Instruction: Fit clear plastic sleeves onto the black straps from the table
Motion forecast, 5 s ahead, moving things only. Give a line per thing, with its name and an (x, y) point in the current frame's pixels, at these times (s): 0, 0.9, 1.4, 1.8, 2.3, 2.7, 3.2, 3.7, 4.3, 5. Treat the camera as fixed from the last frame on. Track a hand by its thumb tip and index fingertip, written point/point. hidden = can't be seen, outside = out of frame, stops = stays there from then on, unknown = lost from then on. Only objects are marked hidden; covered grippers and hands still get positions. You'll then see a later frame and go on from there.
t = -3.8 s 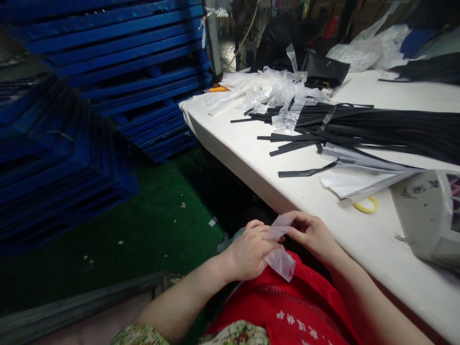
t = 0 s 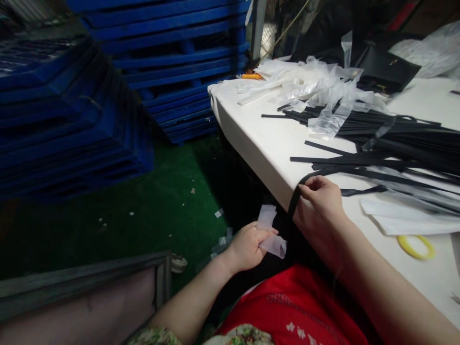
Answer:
clear plastic sleeve: (270, 233) (281, 281) (287, 268) (291, 241) (291, 234) (298, 238) (310, 251) (322, 263) (315, 257) (292, 237)
black strap: (323, 172) (346, 198) (342, 203) (339, 207) (319, 203) (322, 207) (341, 208) (360, 216) (349, 218) (324, 208)
black strap: (334, 161) (334, 161) (334, 161) (334, 161) (332, 161) (336, 161) (361, 210) (368, 221) (363, 223) (317, 216)
left hand: (270, 243)/(280, 240) (282, 292)/(293, 289) (293, 284)/(303, 289) (301, 255)/(303, 265) (301, 249)/(296, 259) (303, 249)/(305, 261) (312, 263)/(314, 276) (326, 283)/(327, 292) (315, 263)/(311, 279) (301, 239)/(296, 257)
right hand: (301, 184)/(307, 186) (349, 194)/(338, 192) (332, 207)/(321, 204) (306, 223)/(292, 227) (330, 152)/(335, 163) (346, 149)/(348, 154) (397, 197)/(368, 203) (389, 219)/(358, 220) (385, 204)/(365, 205) (339, 176)/(313, 190)

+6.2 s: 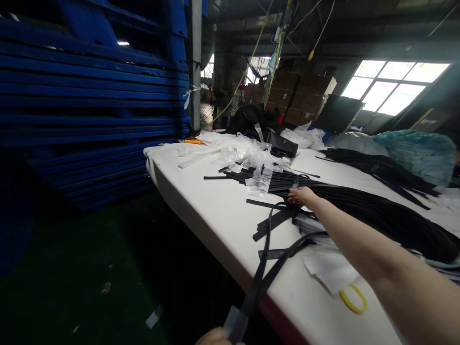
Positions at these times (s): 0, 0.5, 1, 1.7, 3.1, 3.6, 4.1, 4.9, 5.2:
black strap: hidden hidden (271, 293) (288, 304) (307, 322) (308, 309) (310, 298) (309, 293) (314, 292)
black strap: hidden hidden (287, 292) (306, 320) (321, 317) (322, 303) (322, 291) (319, 300) (325, 299)
black strap: (298, 195) (303, 192) (326, 208) (333, 303) (356, 303) (353, 295) (350, 287) (341, 283) (342, 280)
right hand: (289, 188)/(288, 190) (299, 180)/(294, 182) (326, 203)/(335, 208) outside outside unknown

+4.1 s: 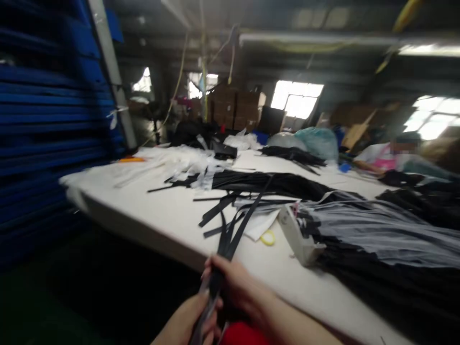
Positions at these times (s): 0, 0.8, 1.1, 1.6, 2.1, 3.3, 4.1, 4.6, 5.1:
clear plastic sleeve: hidden outside outside outside (164, 344) (178, 338) (186, 332) (193, 316) (182, 279)
black strap: (223, 241) (217, 236) (220, 234) (219, 272) (194, 271) (199, 268) (203, 270) (206, 246) (214, 165)
black strap: (230, 235) (222, 238) (225, 235) (221, 271) (196, 271) (201, 268) (205, 270) (211, 242) (218, 165)
black strap: (243, 225) (232, 223) (233, 222) (233, 241) (200, 258) (205, 257) (209, 259) (216, 238) (224, 161)
right hand: (214, 252)/(210, 261) (210, 241)/(213, 259) (217, 234)/(218, 257) (229, 216)/(232, 222) (197, 225)/(201, 232) (201, 218)/(203, 226) (201, 230)/(202, 238) (197, 235)/(195, 246) (208, 156)/(202, 170)

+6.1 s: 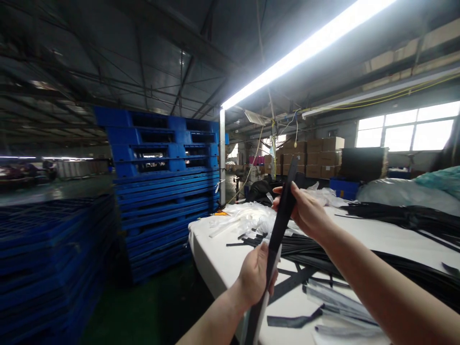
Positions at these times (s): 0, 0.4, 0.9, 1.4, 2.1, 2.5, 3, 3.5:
clear plastic sleeve: (260, 307) (246, 323) (236, 333) (231, 344) (231, 299) (233, 298) outside outside
black strap: (277, 230) (271, 236) (265, 244) (258, 248) (245, 227) (242, 251) (259, 218) (262, 223)
black strap: (279, 230) (273, 236) (266, 244) (259, 248) (246, 227) (243, 250) (261, 217) (265, 222)
black strap: (282, 224) (276, 229) (269, 237) (262, 240) (248, 220) (245, 244) (264, 214) (268, 219)
left hand: (265, 239)/(278, 263) (259, 247)/(269, 270) (254, 244)/(264, 267) (249, 241)/(264, 261) (242, 204)/(256, 223) (242, 204)/(257, 224) (252, 225)/(256, 228) (257, 231)/(261, 240)
right hand: (292, 180)/(278, 189) (282, 173)/(280, 186) (281, 176)/(277, 191) (267, 197)/(272, 205) (250, 184)/(264, 196) (246, 205)/(264, 214) (264, 210)/(265, 209) (264, 211)/(272, 213)

